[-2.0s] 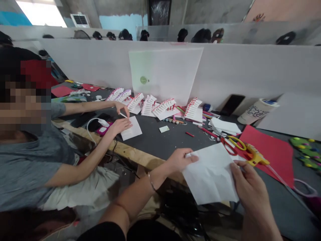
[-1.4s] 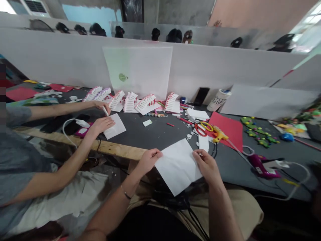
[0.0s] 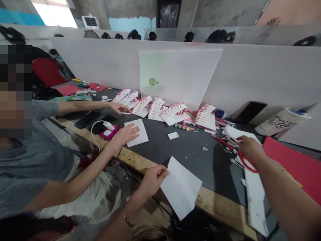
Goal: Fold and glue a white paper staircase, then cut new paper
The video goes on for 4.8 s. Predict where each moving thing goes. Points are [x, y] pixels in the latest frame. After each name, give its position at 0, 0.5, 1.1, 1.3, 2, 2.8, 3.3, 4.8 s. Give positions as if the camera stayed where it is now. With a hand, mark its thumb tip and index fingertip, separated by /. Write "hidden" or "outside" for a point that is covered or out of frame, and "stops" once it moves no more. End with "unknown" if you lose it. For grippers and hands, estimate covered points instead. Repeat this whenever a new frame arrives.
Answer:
white paper sheet: [181, 187] [208, 176] [212, 174] [206, 178] [205, 174] [202, 176] [200, 166] [183, 156]
red and yellow scissors: [240, 154] [240, 154] [240, 154] [240, 154] [240, 154] [243, 149] [250, 143] [221, 225]
left hand: [169, 173]/[168, 177] [202, 171]/[197, 172] [195, 185]/[196, 182] [209, 200]/[211, 189] [194, 185]/[199, 187] [191, 166]/[192, 166] [194, 160]/[194, 157] [185, 164]/[182, 156]
right hand: [233, 141]/[235, 142] [238, 184]/[217, 178] [222, 185]/[222, 176] [223, 187]/[227, 177] [220, 198]/[213, 195] [243, 154]/[248, 151] [250, 143]/[254, 138] [231, 235]/[209, 214]

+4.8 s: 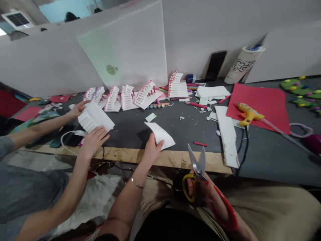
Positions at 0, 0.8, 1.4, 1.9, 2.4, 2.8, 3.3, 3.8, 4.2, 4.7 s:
white paper sheet: [160, 135] [166, 128] [169, 123] [208, 155] [209, 162] [202, 170] [190, 158] [184, 164] [182, 171] [174, 138]
red and yellow scissors: [200, 179] [211, 185] [205, 181] [222, 174] [221, 178] [220, 181] [232, 169] [203, 168] [195, 171] [203, 202]
short red pencil: [200, 144] [169, 123] [155, 113] stops
right hand: [207, 183]/[191, 174] [217, 189]/[201, 181] [198, 179]/[194, 178] [204, 174]/[211, 164] unknown

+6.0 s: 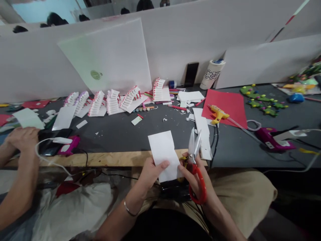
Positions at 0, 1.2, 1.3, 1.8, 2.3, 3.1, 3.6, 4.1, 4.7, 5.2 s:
white paper sheet: [165, 155] [146, 144] [143, 143] [144, 142] [148, 137] [155, 117] [153, 112] [151, 109] [155, 109] [157, 111]
red and yellow scissors: [194, 165] [173, 181] [171, 183] [173, 184] [174, 177] [179, 152] [175, 142] [168, 124] [171, 123] [171, 123]
left hand: [169, 161]/[169, 159] [144, 142]/[145, 141] [142, 140]/[143, 140] [142, 140]/[144, 139] [147, 132]/[148, 131] [154, 114]/[155, 112] [152, 108]/[154, 107] [152, 106]/[153, 106] [154, 110]/[151, 105] [157, 113]/[156, 110]

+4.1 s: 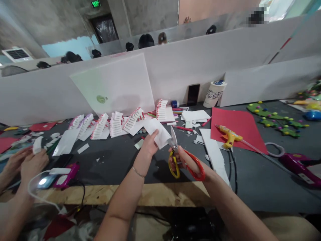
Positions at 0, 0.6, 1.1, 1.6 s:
white paper sheet: [157, 133] [162, 133] stops
left hand: [159, 130]/[159, 129] [161, 133]/[157, 127] [164, 136]/[163, 133] [166, 137]/[161, 131]
right hand: [178, 147]/[170, 153] [185, 141]/[170, 149] [183, 143]/[172, 151] [184, 143]/[173, 150]

